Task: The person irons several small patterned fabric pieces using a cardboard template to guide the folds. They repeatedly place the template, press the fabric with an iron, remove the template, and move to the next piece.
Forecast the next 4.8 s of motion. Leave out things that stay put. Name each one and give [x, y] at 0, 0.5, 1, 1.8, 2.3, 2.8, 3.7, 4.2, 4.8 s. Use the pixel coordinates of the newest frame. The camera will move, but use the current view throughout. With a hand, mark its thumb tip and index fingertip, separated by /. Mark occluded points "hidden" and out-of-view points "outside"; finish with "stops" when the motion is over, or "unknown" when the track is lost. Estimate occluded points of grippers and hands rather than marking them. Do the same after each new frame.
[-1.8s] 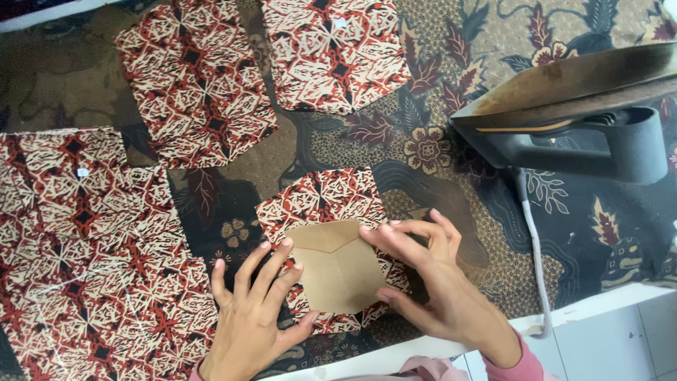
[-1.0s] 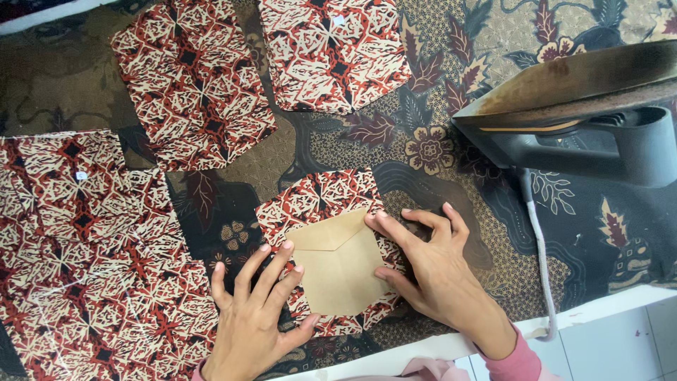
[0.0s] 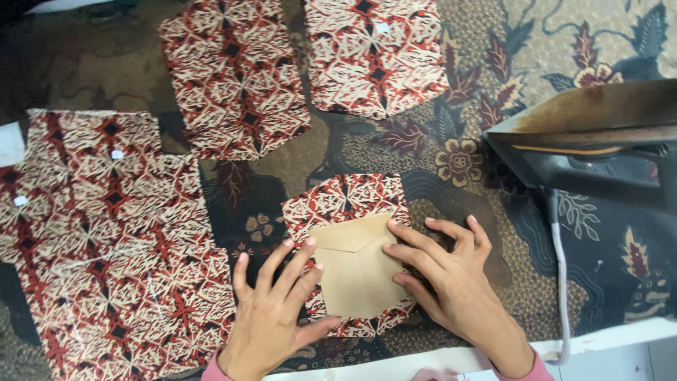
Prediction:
gray steam iron: [605, 143] [605, 143] [605, 143] [605, 143] [539, 152] [469, 186] [511, 169] [527, 162] [523, 270]
brown cardboard template: [360, 267] [355, 266] [358, 263] [359, 269] [363, 264] [368, 269] [360, 267] [359, 261] [346, 271]
left hand: [336, 321]/[318, 268] [328, 302]/[335, 259] [341, 277]/[351, 225] [331, 303]/[342, 221] [343, 283]/[349, 220] [345, 290]/[348, 226] [338, 295]/[338, 227] stops
right hand: [396, 281]/[387, 249] [392, 282]/[382, 255] [386, 270]/[376, 254] [377, 222]/[362, 199] [459, 196]/[473, 166] [459, 209]/[482, 177] [475, 199]/[496, 165] [502, 199]/[521, 163] [355, 243]/[353, 199]

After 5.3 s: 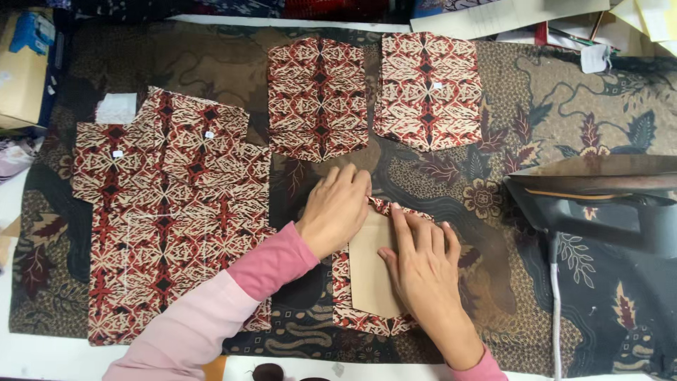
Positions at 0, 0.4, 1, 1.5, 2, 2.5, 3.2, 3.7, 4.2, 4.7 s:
gray steam iron: [603, 198] [603, 198] [603, 198] [526, 178] [427, 208] [448, 219] [591, 180] stops
brown cardboard template: [376, 265] [376, 268] [393, 270] [393, 269] [392, 270] [390, 275] [390, 273] [380, 273] [375, 275] [395, 277]
small red patterned fabric pocket piece: [379, 265] [382, 268] [384, 270] [387, 270] [386, 271] [384, 276] [386, 273] [380, 277] [384, 276] [387, 278]
left hand: [362, 201]/[362, 191] [375, 205]/[372, 201] [375, 243]/[374, 206] [375, 246]/[378, 210] [368, 265]/[367, 229] [375, 294]/[362, 255] [378, 292]/[363, 255] [376, 289]/[363, 247] [350, 254]/[355, 244] [363, 282]/[372, 253]
right hand: [382, 249]/[397, 206] [382, 252]/[390, 208] [436, 253]/[473, 227] [526, 194]/[547, 183] [404, 220]/[433, 202] [422, 224]/[447, 202] [487, 238]/[491, 230] [394, 235]/[388, 223] [387, 256]/[386, 240] [442, 257]/[446, 241]

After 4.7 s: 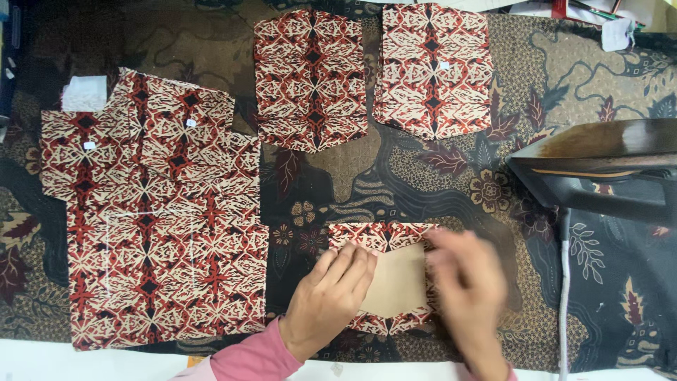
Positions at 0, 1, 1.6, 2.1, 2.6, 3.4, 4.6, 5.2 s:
gray steam iron: [608, 169] [396, 251] [486, 224] [588, 192] [588, 192] [620, 173] [475, 240] [463, 233]
brown cardboard template: [394, 275] [397, 292] [392, 281] [400, 286] [397, 287] [394, 286] [395, 283] [374, 271]
small red patterned fabric pocket piece: [385, 276] [394, 291] [388, 274] [390, 281] [382, 276] [382, 275] [377, 277] [374, 271]
left hand: [360, 281]/[369, 251] [373, 295]/[370, 287] [375, 270]/[389, 254] [384, 268]/[395, 252] [386, 265]/[413, 240] [377, 278]/[416, 235] [370, 293]/[391, 272] [396, 329]/[397, 318]
right hand: [443, 254]/[448, 237] [394, 251]/[432, 228] unknown

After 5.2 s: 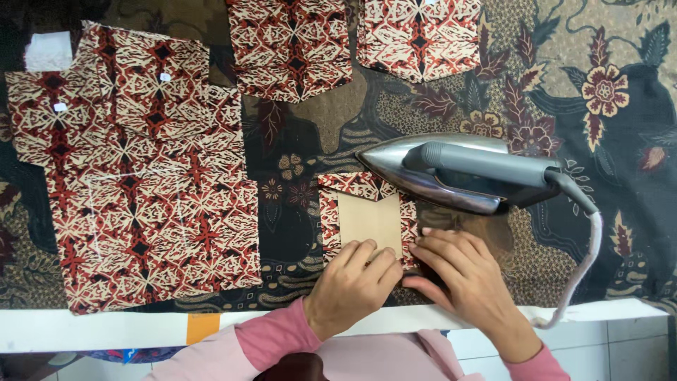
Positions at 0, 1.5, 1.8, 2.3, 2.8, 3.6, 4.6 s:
gray steam iron: [460, 173] [460, 173] [457, 177] [510, 250] [484, 246] [470, 276] [462, 227]
left hand: [391, 276]/[392, 266] [399, 268]/[402, 260] [392, 265]/[408, 252] [387, 262]/[409, 250] [380, 291]/[361, 260] [378, 260]/[370, 244] [350, 183]/[354, 178]
right hand: [412, 277]/[418, 248] [419, 251]/[415, 237] [429, 197]/[460, 160] [482, 276]/[523, 254] [441, 283]/[471, 256] [431, 302]/[465, 286] [459, 240]/[486, 223]

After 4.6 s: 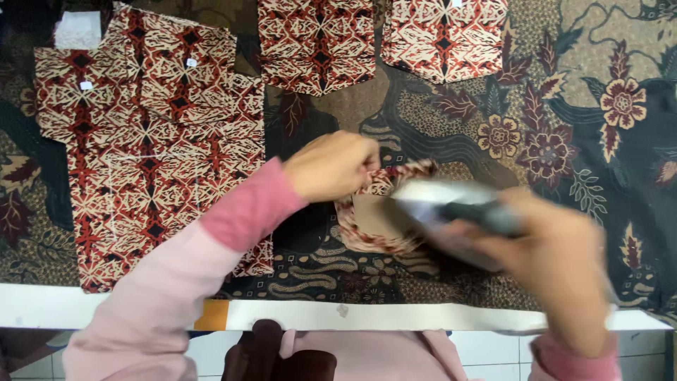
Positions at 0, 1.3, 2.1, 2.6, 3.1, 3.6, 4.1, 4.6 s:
gray steam iron: [471, 222] [609, 134] [609, 134] [487, 260] [424, 232] [486, 240] [624, 128] [624, 128]
brown cardboard template: [376, 212] [399, 196] [400, 190] [403, 191] [402, 190] [402, 196] [392, 224] [394, 216]
small red patterned fabric pocket piece: [383, 207] [398, 190] [398, 186] [399, 188] [396, 187] [402, 193] [390, 222] [396, 208]
left hand: [364, 175]/[368, 170] [369, 233]/[378, 221] [356, 218]/[385, 222] [358, 220]/[386, 221] [342, 204]/[369, 193] [384, 196]/[365, 159] [395, 188]/[402, 171] [385, 187]/[381, 150]
right hand: [469, 233]/[495, 219] [413, 240]/[422, 218] [554, 182]/[613, 181] [469, 274]/[500, 257] [396, 255]/[425, 239] [488, 242]/[505, 223] [557, 182]/[586, 177] [438, 224]/[458, 194]

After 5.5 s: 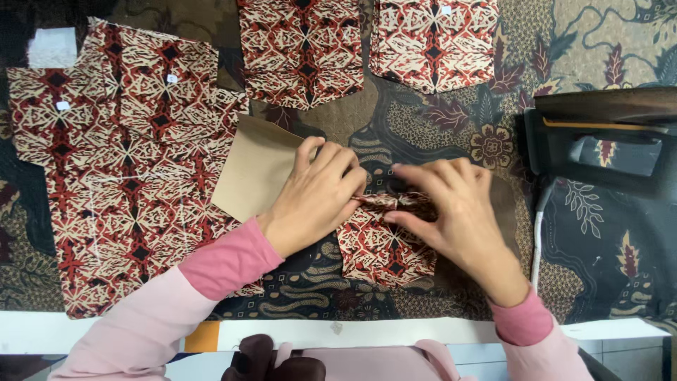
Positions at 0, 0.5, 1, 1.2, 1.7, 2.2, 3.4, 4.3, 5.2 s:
gray steam iron: [608, 138] [608, 138] [608, 138] [608, 138] [608, 138] [491, 214] [450, 189] [425, 198] [616, 175]
brown cardboard template: [262, 174] [262, 174] [262, 174] [262, 174] [262, 174] [262, 174] [262, 174] [255, 161] [308, 161]
left hand: [355, 200]/[359, 186] [347, 211]/[349, 203] [399, 212]/[417, 202] [402, 215]/[421, 205] [394, 226]/[414, 207] [374, 225]/[391, 209] [351, 254]/[355, 212] [292, 187]/[306, 164] [446, 206]/[458, 197]
right hand: [397, 215]/[401, 180] [400, 228]/[385, 201] [455, 220]/[453, 205] [452, 224]/[437, 204] [574, 179]/[625, 177] [467, 228]/[512, 219] [425, 208]/[466, 192] [392, 225]/[426, 201] [590, 171]/[606, 161]

